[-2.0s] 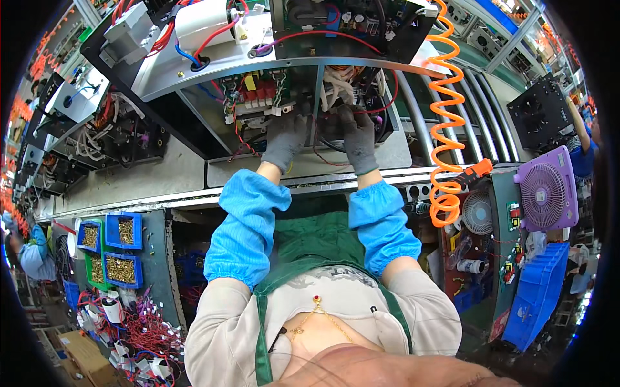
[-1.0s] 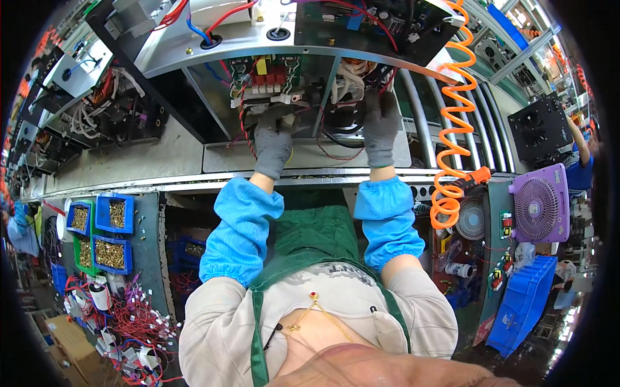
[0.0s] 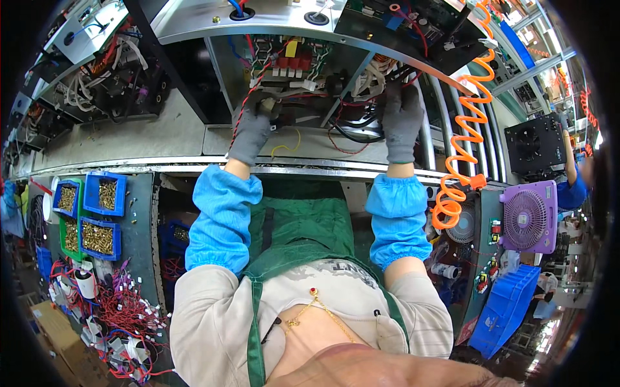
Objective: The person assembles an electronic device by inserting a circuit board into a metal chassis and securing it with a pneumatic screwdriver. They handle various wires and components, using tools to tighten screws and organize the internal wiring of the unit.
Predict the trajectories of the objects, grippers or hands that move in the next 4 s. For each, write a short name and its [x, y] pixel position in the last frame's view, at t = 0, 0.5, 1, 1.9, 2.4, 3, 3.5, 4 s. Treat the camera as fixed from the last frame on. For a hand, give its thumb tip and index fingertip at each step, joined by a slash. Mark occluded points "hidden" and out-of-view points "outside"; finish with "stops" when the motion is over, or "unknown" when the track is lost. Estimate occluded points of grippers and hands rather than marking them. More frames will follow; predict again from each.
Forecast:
silver pneumatic screwdriver: hidden hidden hidden hidden [403, 206] [407, 218] [351, 240] [343, 235]
orange coiled air hose: [470, 126] [470, 126] [470, 126] [470, 126] [470, 126] [470, 126] [478, 165] [441, 156]
twisted red and black wire with white plug: [241, 112] [293, 125] stops
left hand: [269, 103]/[268, 98] [259, 116]/[248, 101] [97, 215]/[92, 209] [73, 225]/[72, 227] [71, 231]/[70, 234] [212, 174]/[222, 169] [330, 203]/[342, 199] [270, 158]/[280, 160]
right hand: [393, 86]/[392, 93] [383, 100]/[381, 95] [407, 89]/[415, 78] [425, 96]/[428, 96] [445, 151]/[456, 146] [421, 229]/[424, 218] [365, 272]/[352, 242] [349, 265]/[323, 214]

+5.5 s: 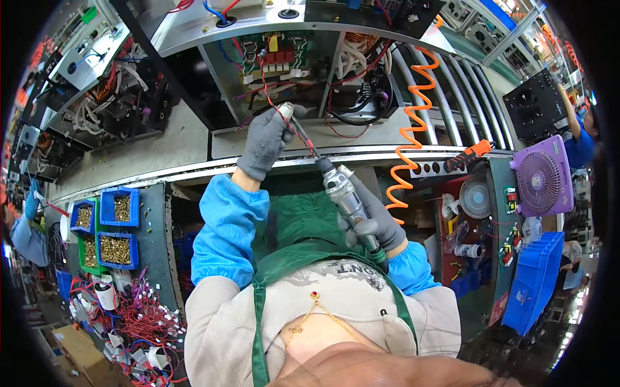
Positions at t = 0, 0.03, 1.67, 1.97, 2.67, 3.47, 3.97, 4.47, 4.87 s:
silver pneumatic screwdriver: [345, 198] [345, 197] [305, 140] [320, 152] [308, 188] [296, 176] [306, 185] [315, 180] [342, 198]
orange coiled air hose: [417, 116] [416, 117] [386, 101] [391, 106] [389, 119] [413, 130] [421, 136] [424, 130] [427, 122]
left hand: [287, 104]/[301, 115] [286, 103]/[298, 113] [280, 91]/[280, 89] [281, 94]/[285, 110] [297, 134]/[308, 149] [267, 151]/[275, 155] [282, 164]/[291, 164] [284, 161]/[290, 168] [304, 169]/[320, 184]
right hand: [361, 229]/[342, 172] [360, 226]/[343, 169] [339, 138]/[329, 113] [353, 159]/[331, 135] [320, 220]/[319, 205] [332, 206]/[331, 183] [332, 210]/[337, 182] [342, 205]/[339, 175] [366, 174]/[364, 148]

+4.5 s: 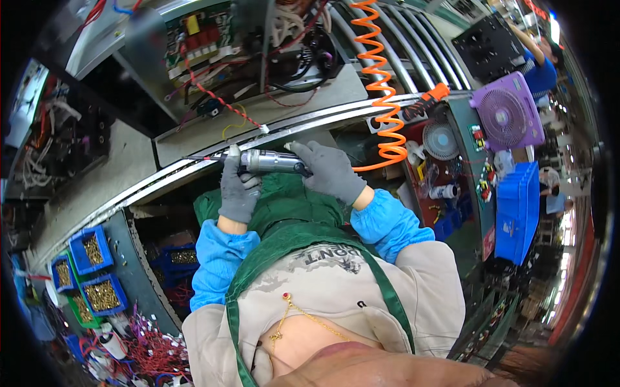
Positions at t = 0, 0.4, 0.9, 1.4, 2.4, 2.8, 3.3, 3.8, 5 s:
silver pneumatic screwdriver: [271, 162] [301, 172] [312, 159] [283, 177] [294, 172] [293, 169] [297, 170] [307, 131] [270, 129]
orange coiled air hose: [378, 82] [379, 74] [466, 44] [366, 57] stops
left hand: [235, 149]/[242, 154] [258, 151]/[278, 162] [274, 144]/[295, 152] [262, 152]/[279, 167] [213, 119]/[219, 122] [215, 109]/[220, 113] [221, 100]/[231, 105] [199, 75]/[201, 84] [217, 89]/[216, 79]
right hand: [307, 178]/[296, 148] [325, 140]/[316, 114] [451, 39]/[480, 40] [308, 211]/[298, 172] [305, 200]/[286, 144] [303, 198]/[286, 143] [311, 194]/[288, 144] [310, 158]/[303, 93] [268, 133]/[269, 85]

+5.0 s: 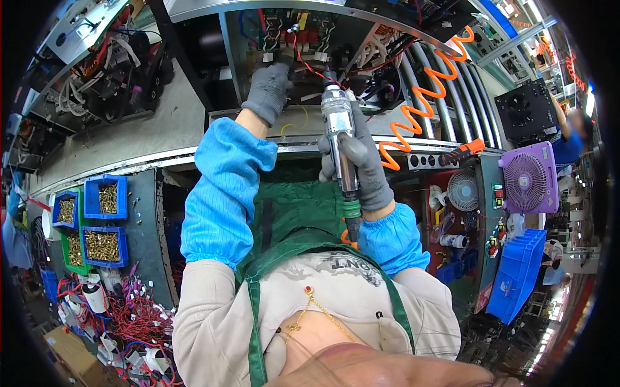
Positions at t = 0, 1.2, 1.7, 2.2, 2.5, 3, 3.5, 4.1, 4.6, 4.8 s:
silver pneumatic screwdriver: [341, 140] [361, 170] [366, 158] [360, 144] [357, 142] [326, 139] [332, 140] [313, 169] [320, 172] [328, 164]
left hand: [288, 87]/[289, 77] [309, 73]/[309, 90] [310, 69]/[311, 78] [318, 76]/[310, 78] [320, 71]/[319, 78] [314, 79]/[320, 84] [281, 83]/[281, 88] [253, 82]/[260, 99] [252, 79]/[259, 98] [274, 82]/[278, 90]
right hand: [345, 143]/[346, 101] [379, 197]/[353, 144] [373, 180]/[364, 126] [368, 160]/[360, 109] [359, 158]/[360, 104] [322, 153]/[342, 103] [325, 150]/[344, 102] [319, 200]/[310, 138] [334, 194]/[317, 136] [344, 195]/[327, 133]

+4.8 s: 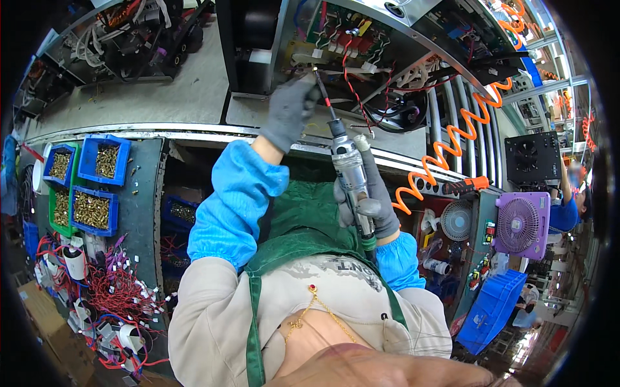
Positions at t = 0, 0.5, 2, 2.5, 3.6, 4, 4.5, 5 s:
silver pneumatic screwdriver: [351, 174] [349, 181] [322, 143] [313, 144] [325, 145] [331, 169] [337, 178] [346, 167]
left hand: [310, 77]/[311, 86] [323, 64]/[326, 73] [316, 55]/[314, 44] [314, 59]/[311, 49] [292, 73]/[297, 70] [276, 72]/[284, 72] [292, 66]/[304, 78] [296, 40]/[294, 41]
right hand: [363, 209]/[353, 142] [367, 218]/[351, 146] [332, 162]/[339, 109] [318, 155]/[330, 107] [320, 162]/[339, 106] [331, 198]/[336, 129] [347, 207]/[337, 140] [359, 189]/[347, 129]

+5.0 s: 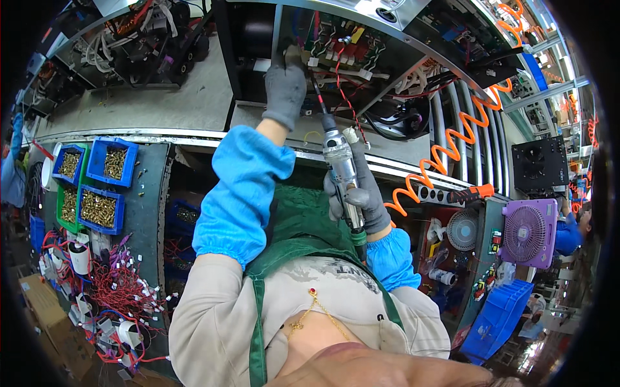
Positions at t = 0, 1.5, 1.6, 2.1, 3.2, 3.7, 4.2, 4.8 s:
silver pneumatic screwdriver: [344, 174] [334, 146] [334, 147] [331, 145] [328, 144] [333, 175] [335, 179] [339, 182]
left hand: [295, 49]/[295, 50] [296, 61]/[293, 65] [296, 62]/[293, 65] [306, 71]/[306, 71] [310, 76]/[307, 75] [295, 86]/[297, 88] [285, 71]/[289, 85] [299, 70]/[298, 86]
right hand: [354, 196]/[346, 136] [335, 166]/[346, 107] [334, 165]/[346, 106] [343, 161]/[350, 108] [331, 151]/[348, 104] [335, 200]/[341, 141] [339, 205]/[340, 143] [351, 209]/[339, 148]

